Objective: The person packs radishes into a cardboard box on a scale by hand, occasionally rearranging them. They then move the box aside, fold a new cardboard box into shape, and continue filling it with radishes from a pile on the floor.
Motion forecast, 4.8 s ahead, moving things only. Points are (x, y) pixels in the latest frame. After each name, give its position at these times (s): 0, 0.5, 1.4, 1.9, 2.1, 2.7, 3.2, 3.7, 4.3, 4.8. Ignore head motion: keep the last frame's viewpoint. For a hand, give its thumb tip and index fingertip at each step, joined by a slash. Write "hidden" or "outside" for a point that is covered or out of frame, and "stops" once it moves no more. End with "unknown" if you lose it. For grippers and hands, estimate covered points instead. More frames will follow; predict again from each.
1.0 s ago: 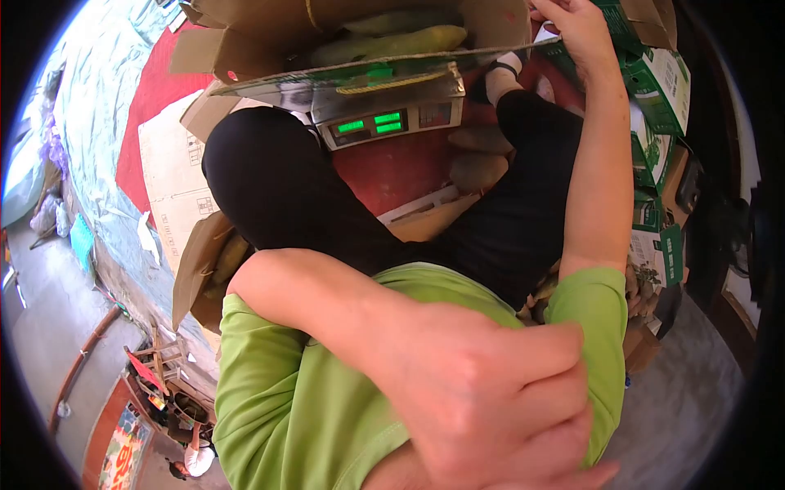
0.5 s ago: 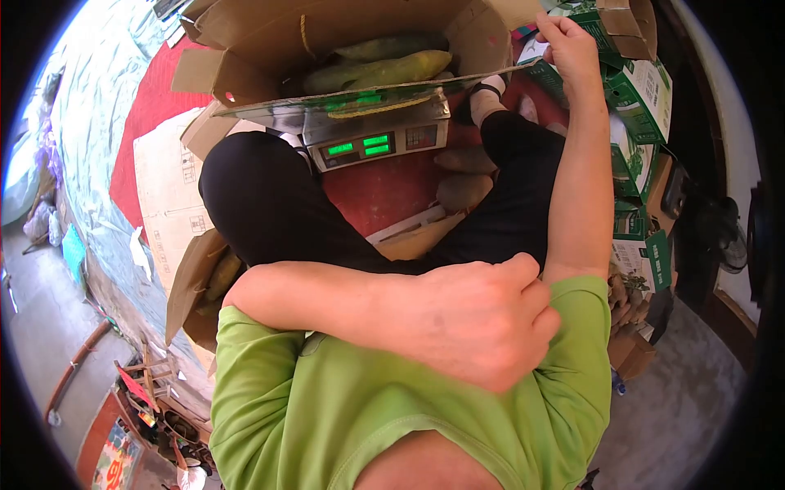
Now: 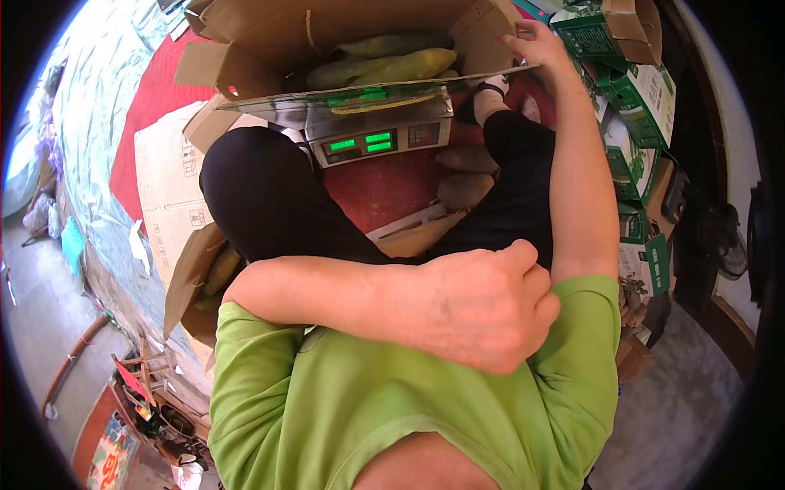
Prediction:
open cardboard box of green radishes: (365, 51) (362, 50) (373, 50) (369, 52) (362, 47) (360, 37) (357, 38) (340, 40) (367, 39) (357, 34)
left hand: (488, 327)/(495, 315) (493, 234)/(503, 198) (220, 83)/(222, 70) (203, 93)/(208, 101) (205, 85)/(216, 88) (198, 92)/(199, 87) (270, 106)/(268, 82) (262, 116)/(268, 106) (173, 95)/(193, 92) (196, 90)/(221, 85)
right hand: (504, 36)/(516, 25) (495, 41)/(511, 17) (536, 29)/(524, 23) (519, 30)/(521, 21) (515, 30)/(522, 20) (523, 19)/(525, 21) (531, 20)/(537, 21) (527, 33)/(527, 25) (531, 26)/(520, 25) (535, 11)/(514, 9)

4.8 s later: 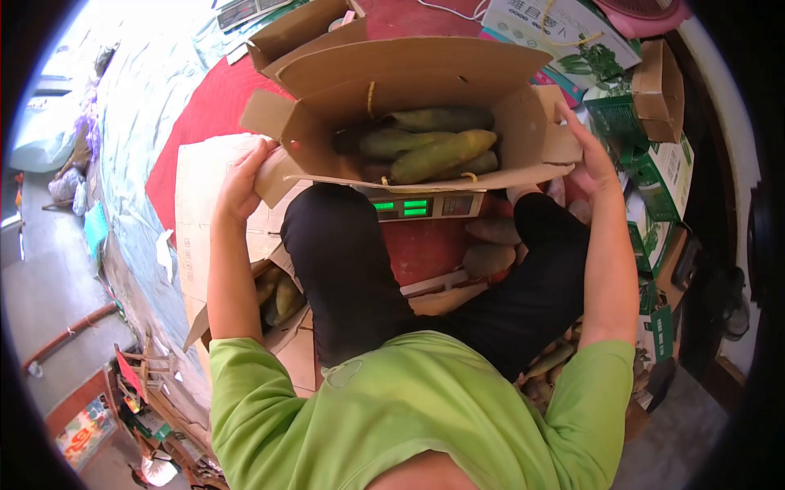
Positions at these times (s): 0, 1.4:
open cardboard box of green radishes: (417, 122) (378, 136)
left hand: (262, 141)/(284, 140) (247, 148)/(268, 143)
right hand: (572, 113)/(554, 103) (568, 89)/(529, 91)

